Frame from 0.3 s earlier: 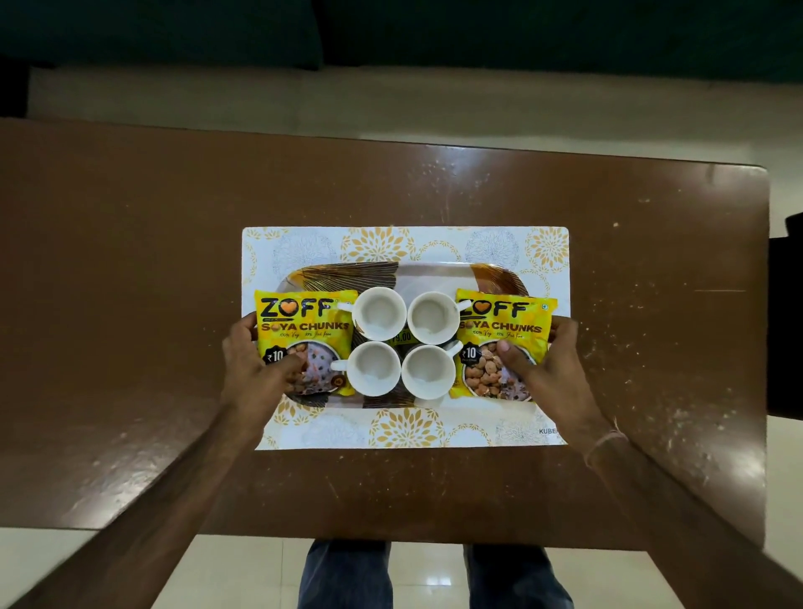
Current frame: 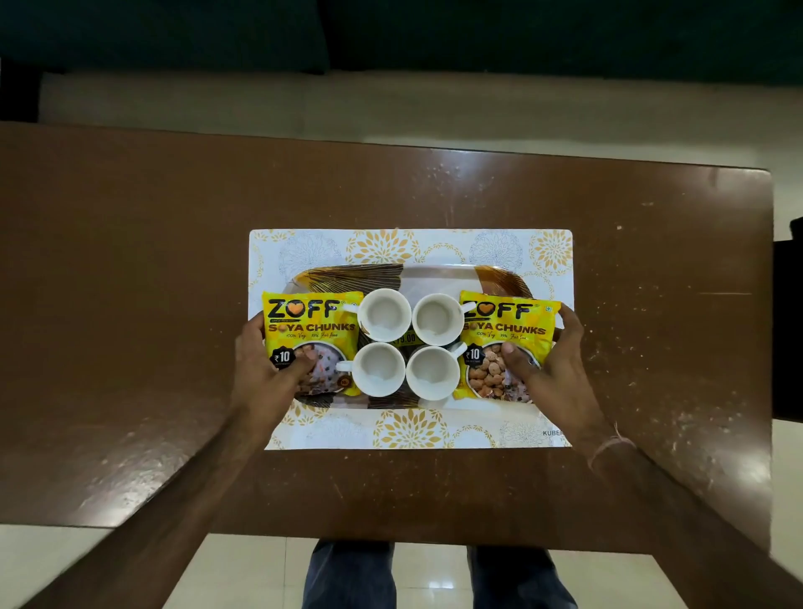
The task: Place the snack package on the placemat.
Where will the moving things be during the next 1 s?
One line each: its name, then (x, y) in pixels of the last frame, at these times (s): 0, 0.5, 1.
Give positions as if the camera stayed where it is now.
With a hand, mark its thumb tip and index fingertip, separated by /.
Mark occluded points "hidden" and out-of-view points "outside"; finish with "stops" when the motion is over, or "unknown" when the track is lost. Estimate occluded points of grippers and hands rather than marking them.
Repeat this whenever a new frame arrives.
right hand: (503, 347)/(551, 306) (505, 353)/(531, 324) (501, 358)/(567, 312)

